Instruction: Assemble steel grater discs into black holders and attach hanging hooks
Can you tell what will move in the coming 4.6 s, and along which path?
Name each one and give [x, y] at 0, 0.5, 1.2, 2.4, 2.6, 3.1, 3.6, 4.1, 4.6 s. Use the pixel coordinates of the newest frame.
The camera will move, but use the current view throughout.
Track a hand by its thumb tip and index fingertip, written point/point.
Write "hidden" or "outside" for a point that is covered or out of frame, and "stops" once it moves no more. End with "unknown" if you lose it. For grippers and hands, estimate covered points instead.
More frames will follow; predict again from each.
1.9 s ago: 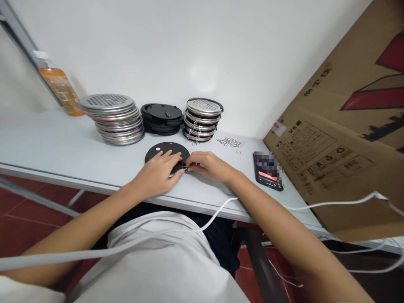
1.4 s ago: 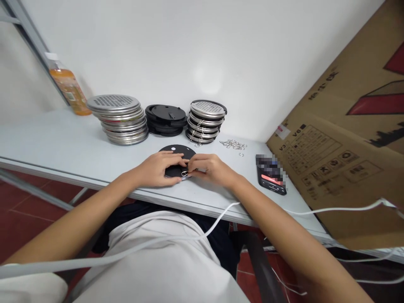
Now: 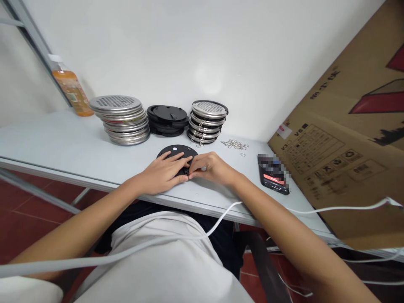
metal hanging hook with chain: [197, 170] [195, 171] [192, 172] [189, 175] [190, 175] [189, 174] [187, 175] [189, 173] [191, 172]
left hand: [189, 178]/[191, 166] [188, 177]/[191, 166] [187, 174]/[187, 170] [185, 180]/[193, 163] [186, 179]/[192, 164] [186, 180]/[193, 165] [185, 179]/[192, 165] [185, 176]/[193, 165] [183, 170]/[194, 165]
right hand: [188, 177]/[189, 178] [186, 177]/[188, 177] [188, 174]/[190, 177] [186, 179]/[186, 179] [186, 178]/[187, 178] [185, 179]/[190, 179] [189, 176]/[187, 180] [188, 174]/[187, 179] [187, 170]/[183, 172]

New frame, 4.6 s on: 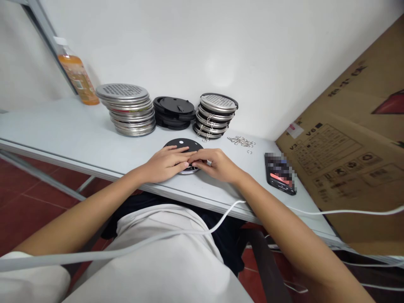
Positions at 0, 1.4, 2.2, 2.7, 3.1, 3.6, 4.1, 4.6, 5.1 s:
metal hanging hook with chain: [197, 166] [199, 166] hidden hidden hidden [195, 168] [189, 176] stops
left hand: [188, 164]/[199, 159] [190, 163]/[199, 160] [190, 166]/[197, 167] [190, 166]/[199, 165] [190, 167]/[199, 166] [189, 166]/[201, 162] [189, 172]/[199, 158] [185, 170]/[198, 157] [180, 151]/[177, 137]
right hand: [193, 164]/[189, 166] [196, 168]/[196, 173] [194, 171]/[194, 175] [194, 172]/[195, 175] [195, 173]/[194, 175] [200, 170]/[197, 170] [207, 158]/[206, 158] [201, 156]/[206, 161] [199, 155]/[204, 129]

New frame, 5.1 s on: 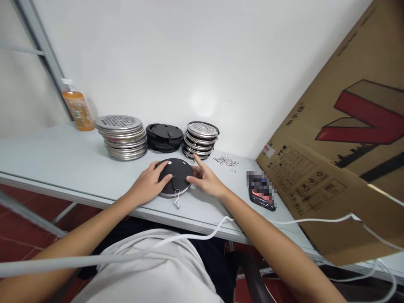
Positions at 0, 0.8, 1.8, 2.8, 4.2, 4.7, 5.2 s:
black holder with steel grater disc: [173, 177] [180, 161] [205, 123] stops
metal hanging hook with chain: [177, 200] [166, 186] [192, 137] [192, 137] [195, 136] [196, 136] [199, 135]
left hand: [170, 173]/[168, 160] [169, 153]/[178, 151] [198, 132]/[194, 128] [197, 125]/[193, 121] [193, 110]/[195, 118] unknown
right hand: [187, 178]/[191, 153] [190, 170]/[201, 140] unknown

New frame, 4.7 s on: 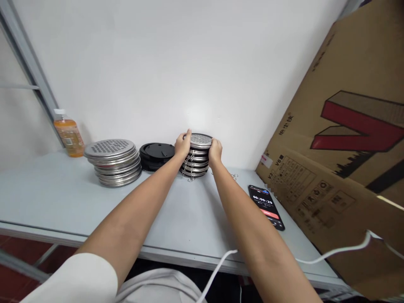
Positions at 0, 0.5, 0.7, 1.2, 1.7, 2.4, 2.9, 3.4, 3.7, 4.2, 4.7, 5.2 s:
pile of small metal hooks: [225, 176] [225, 176] [225, 176] [223, 177] [226, 174] [226, 174] [233, 175] [234, 174] hidden hidden hidden [238, 180]
perforated steel grater lid: [109, 148] [109, 148] [109, 148] [109, 148] [109, 148] [109, 148] [109, 148] [109, 148] [109, 148] [113, 146] [138, 149] [198, 200]
round steel base tray: hidden hidden hidden hidden hidden hidden hidden hidden hidden hidden [140, 155] [197, 207]
right hand: [215, 137]/[209, 138] [222, 137]/[219, 141] [220, 157]/[222, 157] [216, 173]/[215, 172] [221, 170]/[221, 169] [218, 169]/[216, 170] [226, 170]/[226, 173] [220, 170]/[222, 172] [227, 172]/[228, 175] [216, 173]/[218, 174] [203, 184]/[201, 184] [206, 179]/[202, 183]

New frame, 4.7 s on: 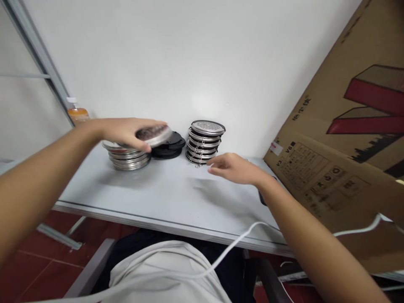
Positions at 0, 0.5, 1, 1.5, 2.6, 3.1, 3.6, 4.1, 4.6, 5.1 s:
perforated steel grater lid: [148, 135] [206, 184] [199, 180] [194, 183] [196, 178] [196, 182] [198, 180] [208, 173] [211, 165] [152, 176]
round steel base tray: [150, 141] [205, 191] [199, 188] [193, 189] [194, 183] [195, 186] [196, 184] [201, 185] [205, 187] [205, 187]
left hand: [153, 153]/[164, 129] [206, 205]/[221, 176] [191, 199]/[204, 167] [189, 199]/[197, 161] [189, 194]/[189, 152] [190, 197]/[189, 153] [190, 195]/[188, 153] [191, 197]/[189, 153] [189, 165]/[190, 151] [152, 168]/[147, 160]
right hand: [210, 170]/[208, 170] [214, 166]/[210, 169] [201, 191]/[198, 162] [196, 203]/[190, 168] [198, 199]/[191, 165] [199, 201]/[190, 171] [201, 198]/[192, 170] [210, 187]/[201, 161] [225, 154]/[199, 155] [208, 182]/[209, 183]

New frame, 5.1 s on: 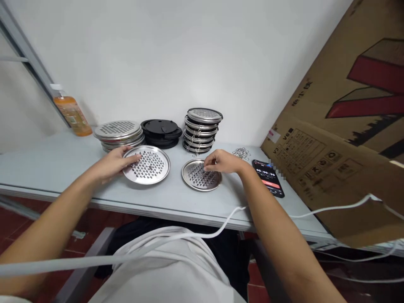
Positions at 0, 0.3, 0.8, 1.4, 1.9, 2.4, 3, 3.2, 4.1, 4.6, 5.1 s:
perforated steel grater lid: [146, 165] [158, 168] [163, 168] [158, 168] stops
small steel mesh disc: [201, 175] [201, 175] [203, 175] [231, 164] [227, 166] stops
left hand: [146, 157]/[141, 150] [158, 162]/[149, 151] [176, 167]/[177, 158] [199, 182]/[203, 170] [191, 177]/[196, 171] [177, 157]/[178, 159] [182, 173]/[185, 171] [182, 176]/[186, 173] [180, 166]/[183, 161] [160, 162]/[162, 156] [161, 164]/[164, 166]
right hand: [205, 170]/[205, 171] [202, 177]/[203, 177] [205, 176]/[203, 179] [233, 162]/[233, 164] [264, 148]/[276, 157] [255, 136]/[259, 143] [234, 154]/[232, 154] [224, 164]/[221, 161] [238, 156]/[237, 155] [234, 155]/[233, 156] [229, 166]/[230, 166]

